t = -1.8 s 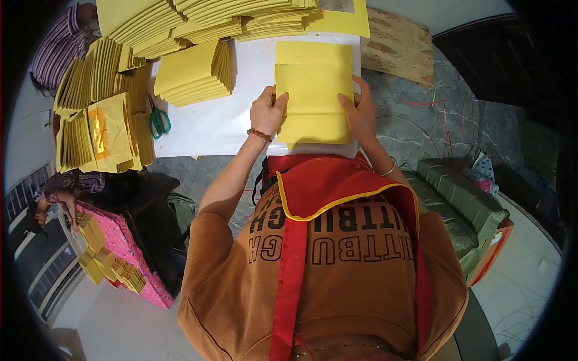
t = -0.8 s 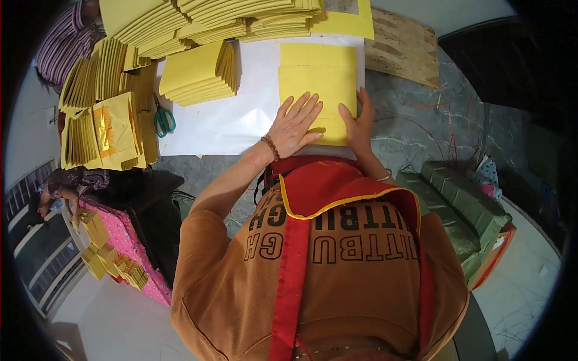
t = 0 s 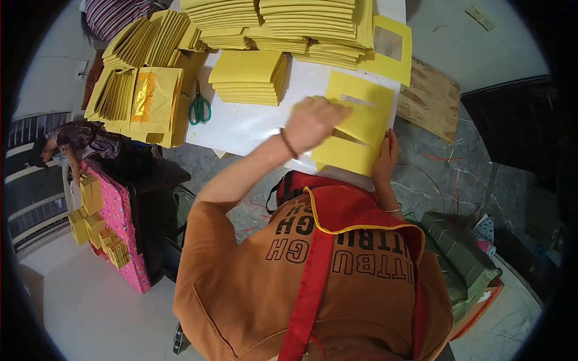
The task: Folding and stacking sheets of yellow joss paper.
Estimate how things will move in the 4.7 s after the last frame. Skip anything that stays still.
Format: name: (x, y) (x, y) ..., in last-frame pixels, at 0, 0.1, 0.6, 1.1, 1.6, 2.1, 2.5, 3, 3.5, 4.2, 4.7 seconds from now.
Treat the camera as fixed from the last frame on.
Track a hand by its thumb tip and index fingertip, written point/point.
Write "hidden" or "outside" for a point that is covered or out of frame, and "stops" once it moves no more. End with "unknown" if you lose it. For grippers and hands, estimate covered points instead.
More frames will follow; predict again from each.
yellow joss paper sheets: (348, 119) (298, 91) (242, 68) (246, 69) (245, 67) stops
yellow joss paper with silver foil: (361, 97) (361, 97) (361, 97) (361, 97) (361, 97) (355, 121) stops
left hand: (331, 126)/(346, 110) (272, 95)/(293, 81) (226, 78)/(242, 64) (233, 98)/(248, 69) (252, 91)/(268, 63) (352, 119)/(358, 114) (366, 122)/(364, 121) (362, 118)/(360, 121) (369, 124)/(366, 119) (370, 128)/(369, 117) (373, 129)/(370, 110)
right hand: (386, 139)/(386, 129) (385, 139)/(386, 130) (383, 139)/(384, 131) (385, 139)/(383, 131) (380, 148)/(381, 139) (371, 152)/(381, 139) (354, 152)/(365, 133) (368, 136)/(374, 122) (353, 143)/(371, 121) (347, 149)/(370, 120) (343, 153)/(370, 122)

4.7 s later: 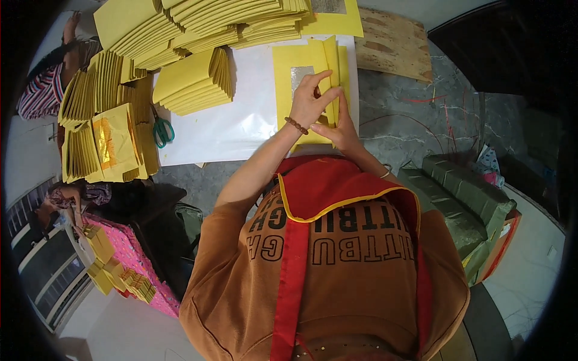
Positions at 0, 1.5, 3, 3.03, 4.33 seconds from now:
yellow joss paper with silver foil: (309, 90) (310, 90) (314, 75) (319, 73) (330, 1)
left hand: (338, 92)/(330, 74) (332, 91)/(328, 76) (324, 80)/(322, 69) (328, 80)/(327, 69) (265, 106)/(265, 97)
right hand: (312, 127)/(333, 86) (321, 121)/(340, 85) (332, 109)/(346, 78) (332, 108)/(343, 78) (356, 1)/outside

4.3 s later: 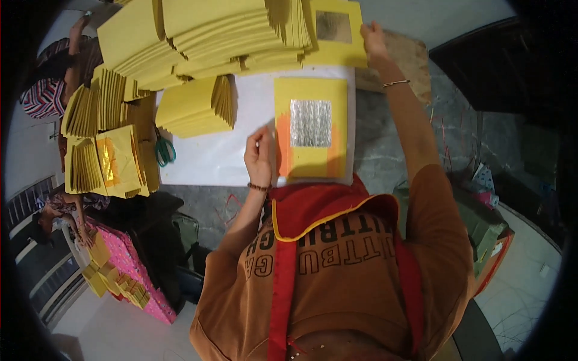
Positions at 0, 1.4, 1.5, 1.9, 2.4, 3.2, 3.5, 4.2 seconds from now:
yellow joss paper with silver foil: (333, 29) (334, 53) stops
left hand: (264, 137)/(265, 127) (304, 166)/(302, 160) (303, 161)/(301, 157) (300, 154)/(299, 151) (299, 151)/(300, 149) (282, 157)/(297, 149) (289, 150)/(287, 148) (286, 121)/(279, 127)
right hand: (359, 27)/(360, 24) (356, 146)/(344, 141) (357, 145)/(345, 140) (359, 145)/(344, 138) (358, 147)/(347, 134) (347, 151)/(346, 138) (337, 158)/(338, 147) (340, 129)/(345, 118)

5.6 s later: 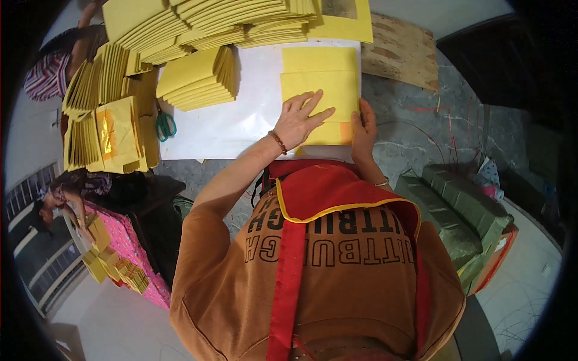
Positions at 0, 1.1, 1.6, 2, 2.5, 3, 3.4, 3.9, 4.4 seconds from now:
yellow joss paper with foil and orange marks: (320, 97) (243, 130) (237, 131) stops
left hand: (318, 122)/(331, 108) (254, 153)/(248, 130) (310, 142)/(313, 131) (308, 124)/(306, 124) (306, 120)/(308, 120) (308, 120)/(309, 120) (305, 125)/(308, 120) (284, 122)/(302, 113) (294, 109)/(289, 112)
right hand: (353, 114)/(358, 99) (353, 117)/(360, 99) (362, 114)/(354, 106) (366, 112)/(354, 106) (362, 116)/(355, 106) (348, 130)/(355, 106) (347, 125)/(351, 105) (352, 124)/(352, 114) (346, 111)/(350, 102)

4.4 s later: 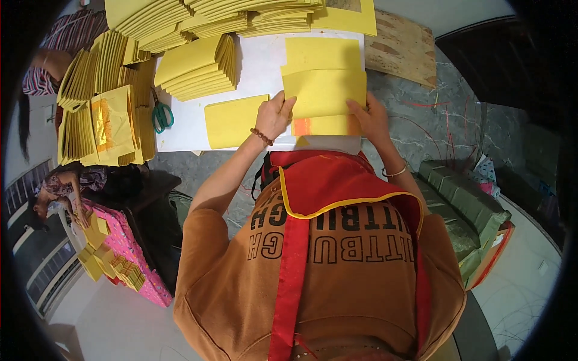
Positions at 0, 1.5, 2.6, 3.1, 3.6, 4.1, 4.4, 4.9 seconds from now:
yellow joss paper with foil and orange marks: (325, 93) (321, 86) (240, 120) (233, 120) stops
left hand: (295, 99)/(290, 103) (321, 115)/(329, 91) (240, 140)/(248, 115) (314, 133)/(317, 112) (314, 114)/(312, 113) (308, 108)/(310, 104) (299, 104)/(305, 83) (294, 108)/(287, 111)
right hand: (348, 102)/(352, 93) (350, 100)/(359, 87) (357, 98)/(363, 85) (351, 103)/(353, 95) (364, 98)/(352, 95) (350, 109)/(353, 95) (351, 100)/(353, 89) (350, 116)/(349, 107)

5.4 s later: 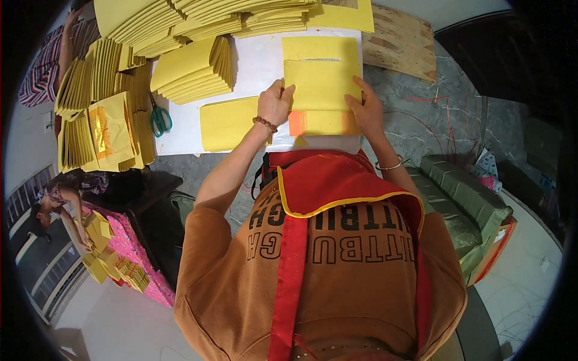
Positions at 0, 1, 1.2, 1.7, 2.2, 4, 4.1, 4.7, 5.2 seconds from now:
yellow joss paper with foil and orange marks: (322, 86) (320, 87) (321, 86) (297, 88) (235, 121) (229, 115) stops
left hand: (293, 87)/(285, 95) (322, 119)/(325, 93) (318, 113)/(326, 90) (286, 107)/(295, 82) (233, 138)/(239, 118) (307, 108)/(306, 110) stops
right hand: (346, 97)/(352, 79) (348, 101)/(360, 88) (355, 100)/(359, 89) (366, 101)/(371, 87) (357, 103)/(362, 89) (346, 117)/(352, 89) (345, 117)/(352, 89) unknown

